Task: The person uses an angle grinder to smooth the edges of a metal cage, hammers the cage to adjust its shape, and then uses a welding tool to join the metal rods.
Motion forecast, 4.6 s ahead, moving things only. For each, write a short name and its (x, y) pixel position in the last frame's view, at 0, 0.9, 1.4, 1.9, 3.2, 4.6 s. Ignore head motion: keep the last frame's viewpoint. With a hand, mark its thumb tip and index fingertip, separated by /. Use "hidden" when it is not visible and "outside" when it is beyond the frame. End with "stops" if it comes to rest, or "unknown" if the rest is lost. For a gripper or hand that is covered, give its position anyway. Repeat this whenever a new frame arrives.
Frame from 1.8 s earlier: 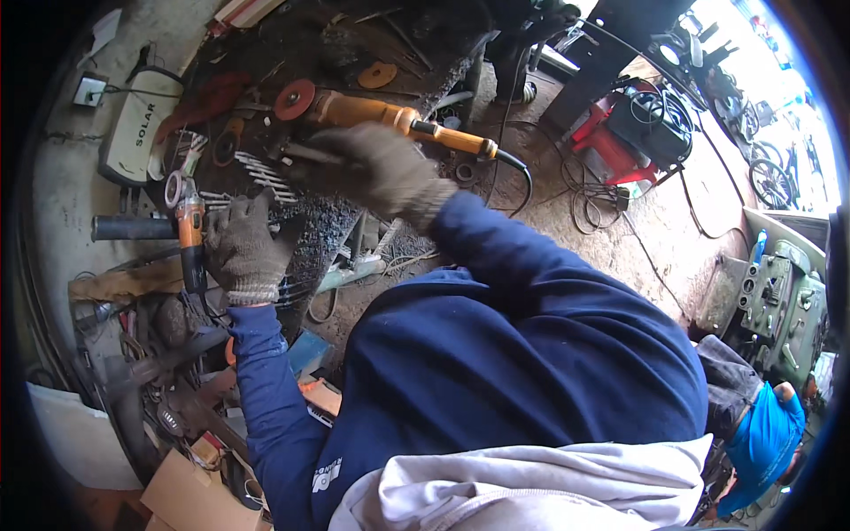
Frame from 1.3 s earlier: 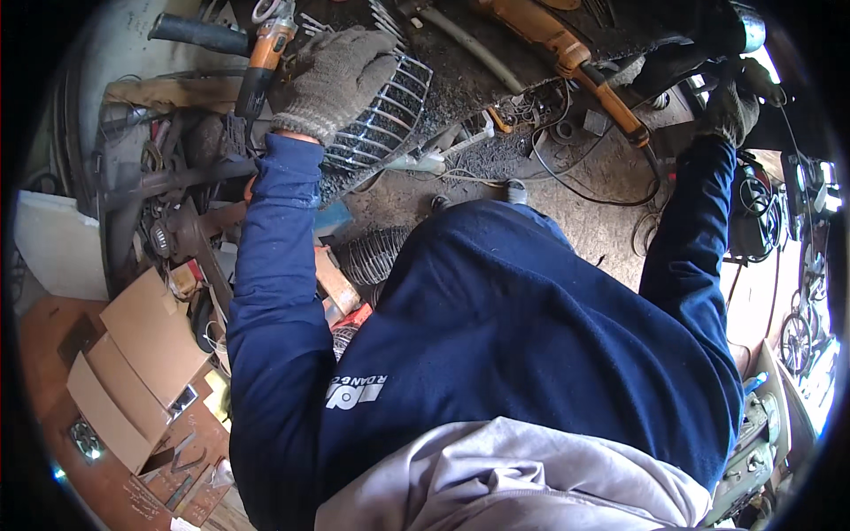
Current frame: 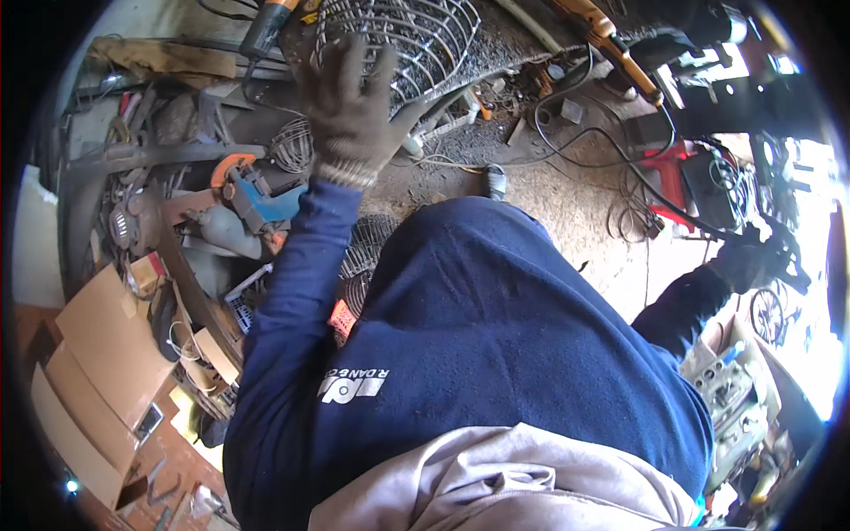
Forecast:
metal wire cage: (405, 46) (410, 37) (381, 60) (381, 60) (410, 49) (307, 119)
welding electrode holder with rod: (777, 259) (661, 269) (623, 241) (584, 232) (631, 210) (617, 201)
left hand: (420, 103)/(392, 51) (443, 56)/(425, 13) (524, 285)/(527, 244) (508, 282)/(515, 245) (450, 27)/outside (160, 107)/(169, 94)
right hand: (758, 221)/(769, 220) (626, 270)/(649, 257) (565, 241)/(596, 217) (529, 264)/(550, 231) (576, 229)/(582, 207) (578, 235)/(583, 211)

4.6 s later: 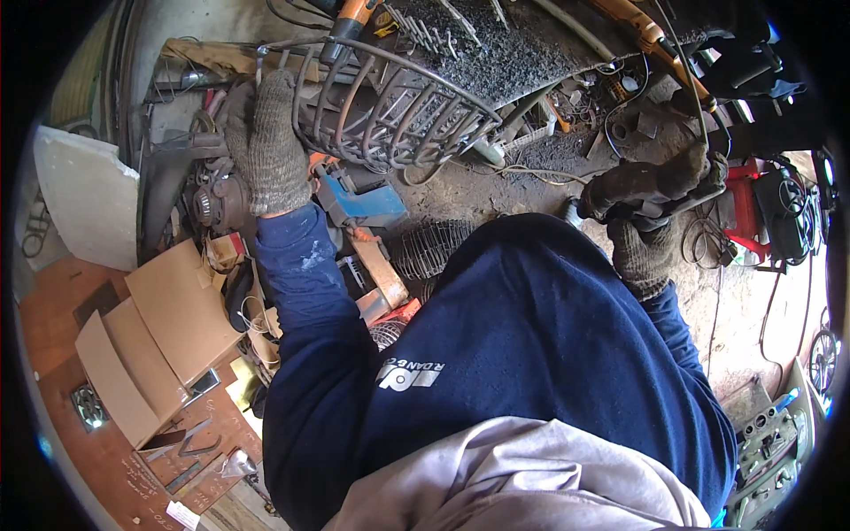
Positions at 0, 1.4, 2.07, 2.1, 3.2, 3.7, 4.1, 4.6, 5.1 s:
metal wire cage: (382, 106) (402, 113) (389, 98) (390, 95) (412, 76) (425, 120) (441, 139) (453, 146) (453, 145)
welding electrode holder with rod: (651, 183) (643, 191) (616, 161) (613, 160) (660, 185) (656, 212) (640, 215) (652, 166) (650, 179)
left hand: (273, 84)/(278, 78) (287, 102)/(296, 92) (332, 103)/(304, 67) (332, 101)/(304, 64) (352, 50)/(346, 59) (400, 52)/(383, 73) (421, 93)/(410, 105) (429, 95)/(416, 96) (431, 93)/(416, 82)
right hand: (615, 214)/(621, 195) (601, 223)/(614, 197) (591, 207)/(610, 166) (591, 202)/(610, 162) (630, 192)/(649, 157) (622, 205)/(634, 177) (616, 219)/(625, 190) (630, 184)/(651, 154) (628, 181)/(640, 163)

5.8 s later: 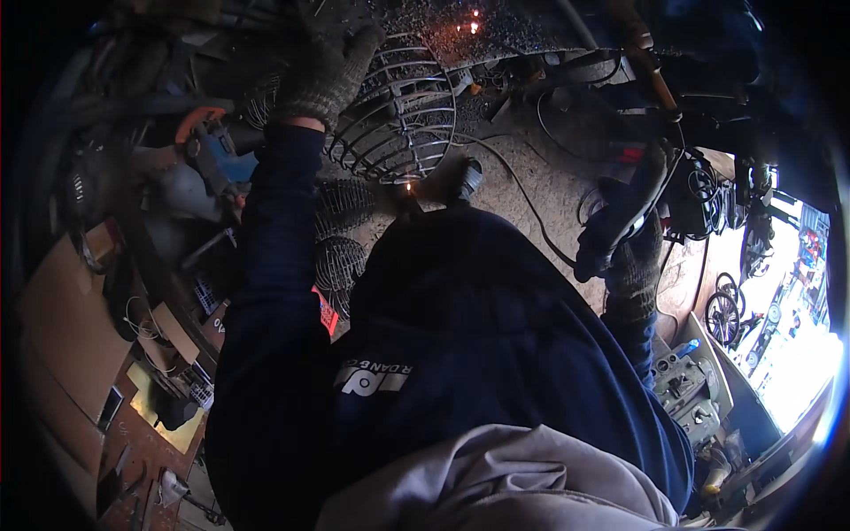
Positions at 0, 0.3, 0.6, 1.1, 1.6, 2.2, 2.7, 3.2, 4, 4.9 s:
welding electrode holder with rod: (624, 210) (617, 195) (613, 181) (605, 227) (598, 217) (596, 204) (603, 204) (601, 219) stops
left hand: (377, 37)/(360, 31) (375, 34)/(349, 22) (385, 41)/(360, 46) (381, 39)/(361, 40) (376, 46)/(368, 34) (369, 45)/(360, 28) (377, 42)/(376, 22) (371, 45)/(369, 30) (379, 41)/(369, 27) (380, 34)/(361, 32)
right hand: (605, 225)/(616, 190) (605, 212)/(618, 181) (603, 197)/(615, 167) (585, 236)/(598, 194) (582, 225)/(588, 191) (575, 216)/(582, 194) (586, 223)/(596, 183) (585, 229)/(591, 193) (582, 217)/(589, 185) (581, 225)/(592, 187)

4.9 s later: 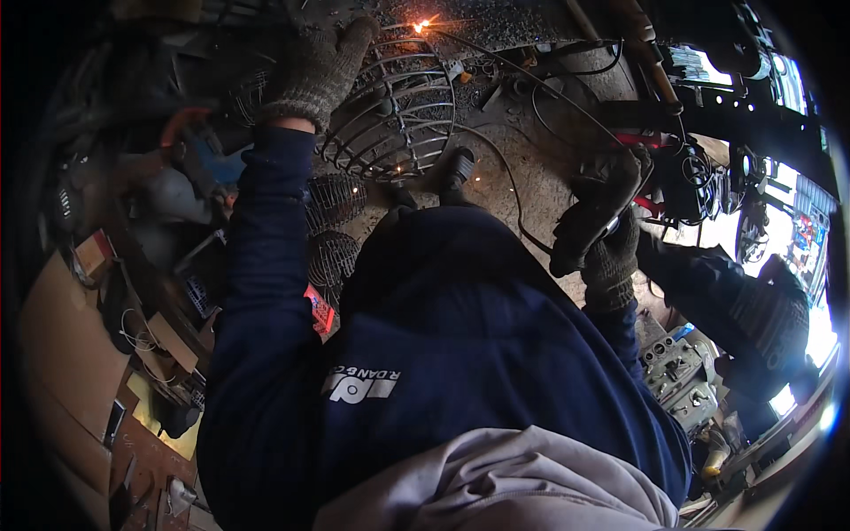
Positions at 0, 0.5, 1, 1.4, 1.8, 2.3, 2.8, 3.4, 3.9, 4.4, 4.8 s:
metal wire cage: (392, 105) (391, 105) (390, 108) (389, 108) (387, 108) (385, 108) (381, 111) (375, 114) (373, 114) stops
welding electrode holder with rod: (600, 212) (598, 213) (595, 208) (607, 210) (594, 212) (592, 213) (598, 219) (584, 221) (580, 223) (586, 227) (579, 227)
left hand: (369, 28)/(348, 26) (339, 44)/(356, 20) (353, 47)/(352, 29) (359, 43)/(342, 36) (360, 34)/(336, 45) (326, 44)/(344, 19) (356, 41)/(327, 40) (353, 34)/(323, 59) (329, 54)/(328, 33) (324, 46)/(320, 29) (335, 39)/(328, 38)
right hand: (580, 224)/(589, 184) (575, 219)/(583, 184) (577, 214)/(579, 185) (583, 223)/(587, 182) (575, 224)/(583, 186) (571, 226)/(578, 186) (572, 230)/(577, 191) (559, 233)/(572, 194) (556, 234)/(567, 195) (561, 231)/(562, 206) (558, 233)/(566, 200)

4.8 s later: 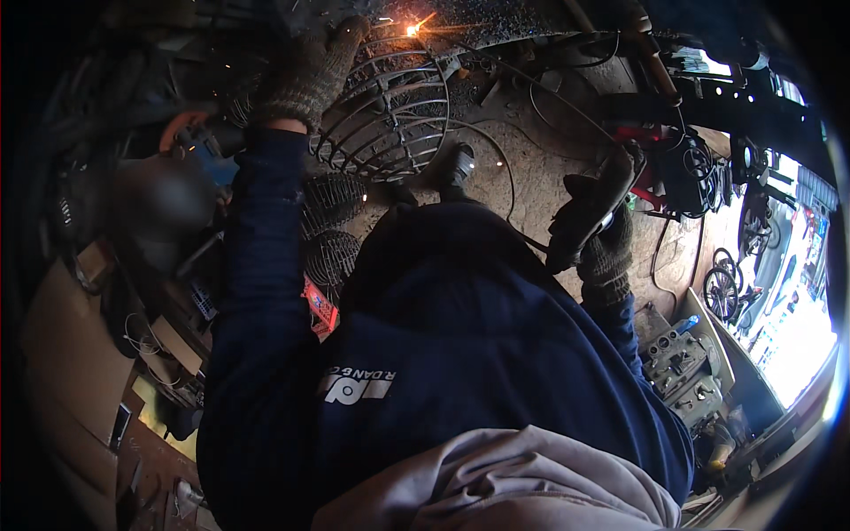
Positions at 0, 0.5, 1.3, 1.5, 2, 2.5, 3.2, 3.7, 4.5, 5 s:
metal wire cage: (385, 105) (386, 116) (401, 88) (400, 88) (403, 90) (406, 93) (403, 92) (397, 110) (386, 120) (374, 122)
welding electrode holder with rod: (594, 207) (591, 202) (600, 187) (598, 189) (599, 188) (607, 189) (607, 195) (617, 185) stops
left hand: (353, 29)/(344, 29) (359, 26)/(344, 19) (374, 14)/(360, 17) (375, 16)/(361, 22) (383, 17)/(359, 30) (384, 17)/(359, 11) (381, 25)/(359, 34) (338, 58)/(331, 70) (278, 86)/(276, 83) (254, 108)/(247, 86)
right hand: (576, 212)/(579, 183) (569, 214)/(570, 188) (580, 196)/(585, 166) (579, 195)/(583, 167) (579, 199)/(585, 164) (587, 200)/(586, 165) (590, 202)/(588, 170) (598, 192)/(591, 160) (594, 185)/(592, 157) (593, 187)/(592, 158)

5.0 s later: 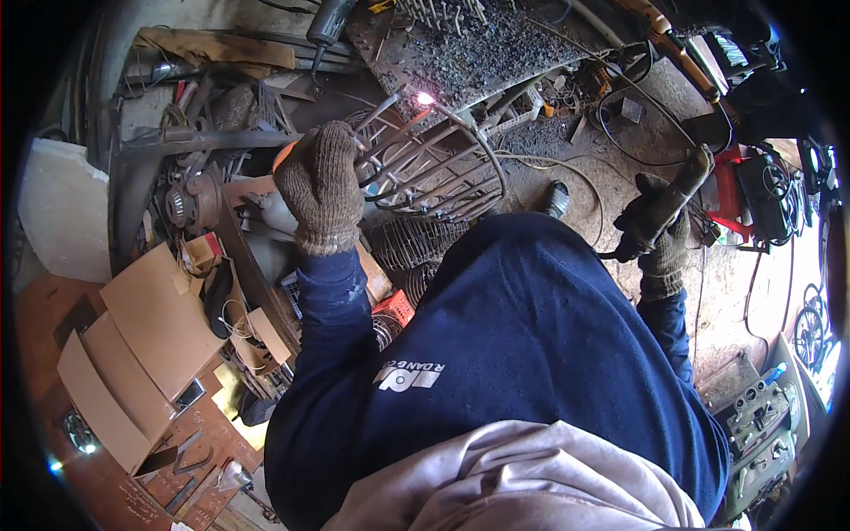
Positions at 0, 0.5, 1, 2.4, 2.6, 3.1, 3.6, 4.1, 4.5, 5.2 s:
metal wire cage: (428, 158) (435, 164) (435, 167) (446, 136) (446, 137) (445, 138) (433, 141) (424, 140) stops
welding electrode holder with rod: (664, 204) (666, 212) (665, 214) (656, 220) (658, 220) (650, 213) (614, 194) (609, 185) (624, 167) (642, 173)
left hand: (333, 148)/(326, 131) (350, 148)/(343, 132) (353, 148)/(351, 130) (417, 91)/(398, 104) (418, 86)/(400, 102) (418, 86)/(399, 102) (394, 83)/(386, 88) (388, 83)/(372, 90) stops
right hand: (641, 209)/(644, 180) (644, 217)/(647, 193) (640, 224)/(644, 189) (631, 232)/(639, 198) (633, 231)/(640, 198) (626, 227)/(636, 193) (601, 226)/(617, 191) (601, 217)/(614, 189) (617, 195)/(630, 167) (635, 192)/(640, 171)

